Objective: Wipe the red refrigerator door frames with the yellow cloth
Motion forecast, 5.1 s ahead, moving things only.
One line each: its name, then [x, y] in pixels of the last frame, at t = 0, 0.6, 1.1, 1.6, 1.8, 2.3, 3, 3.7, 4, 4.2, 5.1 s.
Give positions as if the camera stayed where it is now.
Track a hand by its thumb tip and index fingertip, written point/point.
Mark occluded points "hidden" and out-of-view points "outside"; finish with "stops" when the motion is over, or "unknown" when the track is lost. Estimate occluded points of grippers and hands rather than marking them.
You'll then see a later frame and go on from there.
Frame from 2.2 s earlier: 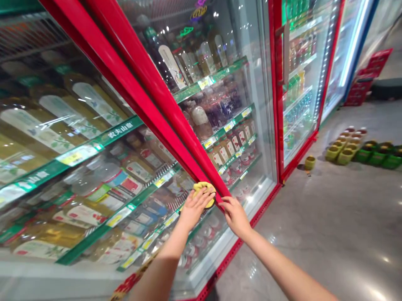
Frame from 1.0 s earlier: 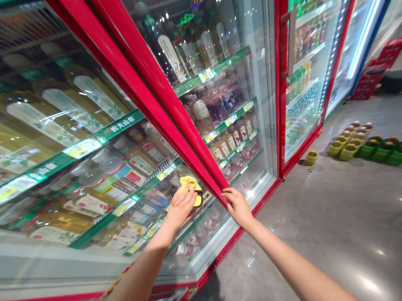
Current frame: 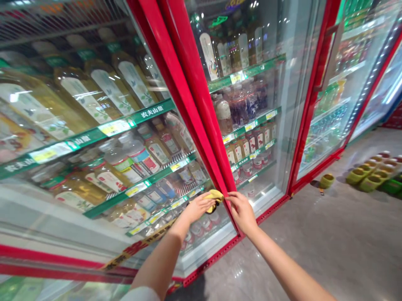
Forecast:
yellow cloth with dark backing: [213, 200] [191, 195] [166, 219] [165, 229] [160, 222] [112, 259] [91, 276] [78, 276] [92, 258] [92, 252] hidden
left hand: [210, 200]/[212, 197] [185, 210]/[196, 201] [164, 231]/[175, 219] [158, 240]/[170, 227] [152, 241]/[163, 226] [128, 264]/[130, 246] [114, 264]/[89, 270] [102, 268]/[78, 262] [87, 272]/[102, 250] [79, 271]/[102, 251] unknown
right hand: [233, 204]/[223, 200] [230, 212]/[220, 210] [217, 219]/[209, 218] [198, 226]/[188, 224] [187, 231]/[177, 229] [171, 242]/[164, 242] [150, 253]/[147, 254] [135, 256]/[130, 260] [131, 266]/[121, 269] [134, 269]/[122, 270] [151, 244]/[138, 252]

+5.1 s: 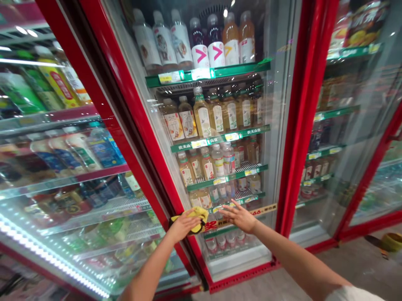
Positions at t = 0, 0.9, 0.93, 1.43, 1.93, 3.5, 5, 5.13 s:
yellow cloth with dark backing: hidden [221, 210] [221, 209] [232, 205] [250, 195] hidden [267, 179] [265, 180]
right hand: [231, 218]/[222, 221] [253, 207]/[246, 207] [254, 207]/[247, 207] [265, 206]/[258, 204] [276, 202]/[268, 200] [312, 178]/[303, 168] [264, 188]/[270, 175] [256, 187]/[264, 173]

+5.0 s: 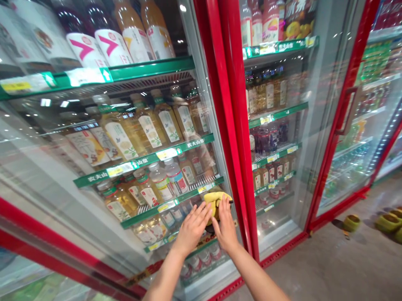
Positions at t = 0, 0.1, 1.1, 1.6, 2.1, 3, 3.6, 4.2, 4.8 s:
yellow cloth with dark backing: [217, 205] [216, 206] [228, 212] [213, 221] [207, 232] [181, 249] [160, 249] [123, 254] [64, 233]
left hand: [199, 222]/[213, 211] [191, 227]/[204, 213] [182, 250]/[190, 232] [170, 262]/[177, 241] [157, 271]/[161, 249] [133, 291]/[134, 266] outside/[118, 281] outside/[101, 283] outside/[110, 284]
right hand: [215, 217]/[219, 200] [208, 215]/[212, 199] [221, 218]/[226, 206] [208, 228]/[202, 224] [202, 234]/[196, 229] [175, 258]/[168, 259] [153, 257]/[143, 254] [119, 262]/[105, 263] [53, 250]/[39, 248]

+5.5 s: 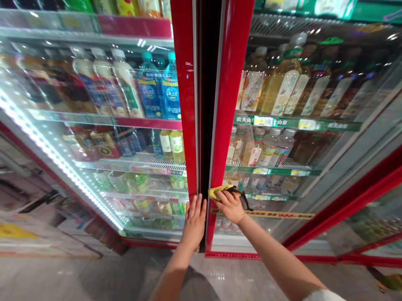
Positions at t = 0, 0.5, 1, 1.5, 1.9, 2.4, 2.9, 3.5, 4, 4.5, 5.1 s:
yellow cloth with dark backing: [225, 195] [227, 202] [235, 188] [246, 185] [269, 188] [275, 189] [304, 186] [337, 180] [398, 171] [360, 173] [362, 171]
left hand: [200, 217]/[206, 201] [199, 216]/[206, 200] [208, 204]/[215, 186] [217, 199]/[226, 183] [229, 199]/[238, 183] [244, 199]/[256, 184] [269, 202]/[284, 187] [292, 202]/[309, 189] [317, 202]/[335, 190] [312, 202]/[335, 190] [309, 204]/[326, 191]
right hand: [216, 204]/[212, 200] [222, 209]/[221, 208] [224, 194]/[222, 193] [238, 190]/[233, 189] [261, 192]/[252, 186] [271, 193]/[262, 186] [300, 191]/[293, 182] [325, 186]/[321, 177] [392, 177]/[397, 166] [352, 177]/[348, 170] [349, 178]/[350, 166]

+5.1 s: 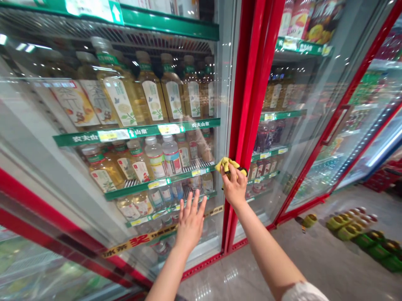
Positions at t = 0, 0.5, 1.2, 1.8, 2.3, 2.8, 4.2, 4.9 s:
yellow cloth with dark backing: [230, 169] [220, 198] [216, 173] [200, 177] [194, 180] [187, 178] [129, 197] [89, 223]
left hand: [199, 215]/[207, 197] [196, 219]/[204, 201] [181, 214]/[183, 195] [171, 211]/[167, 192] [162, 215]/[159, 196] [149, 221]/[144, 203] [78, 251]/[73, 227] [40, 270]/[47, 239]
right hand: [226, 177]/[220, 167] [225, 196]/[219, 186] [216, 177]/[219, 163] [201, 182]/[194, 173] [194, 188]/[187, 180] [181, 187]/[178, 175] [129, 203]/[116, 200] [70, 235]/[69, 235]

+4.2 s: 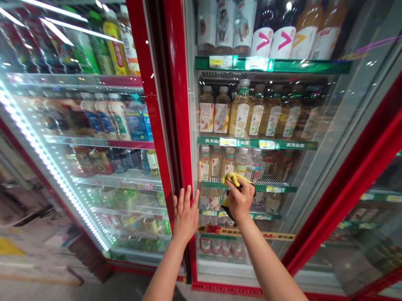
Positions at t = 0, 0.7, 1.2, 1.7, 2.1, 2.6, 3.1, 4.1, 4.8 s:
yellow cloth with dark backing: [235, 184] [208, 192] [199, 194] [192, 180] [190, 173] [192, 168] [199, 152] [241, 138] [253, 164]
left hand: [195, 208]/[198, 191] [179, 210]/[186, 193] [177, 212]/[183, 197] [173, 208]/[178, 192] [170, 204]/[175, 187] [171, 198]/[171, 180] [175, 197]/[176, 180] [195, 185]/[194, 167] [215, 185]/[219, 169]
right hand: [234, 188]/[227, 183] [199, 196]/[197, 195] [191, 198]/[190, 198] [184, 185]/[180, 182] [181, 182]/[179, 180] [185, 179]/[180, 175] [195, 161]/[187, 156] [233, 148]/[225, 138] [247, 169]/[239, 161]

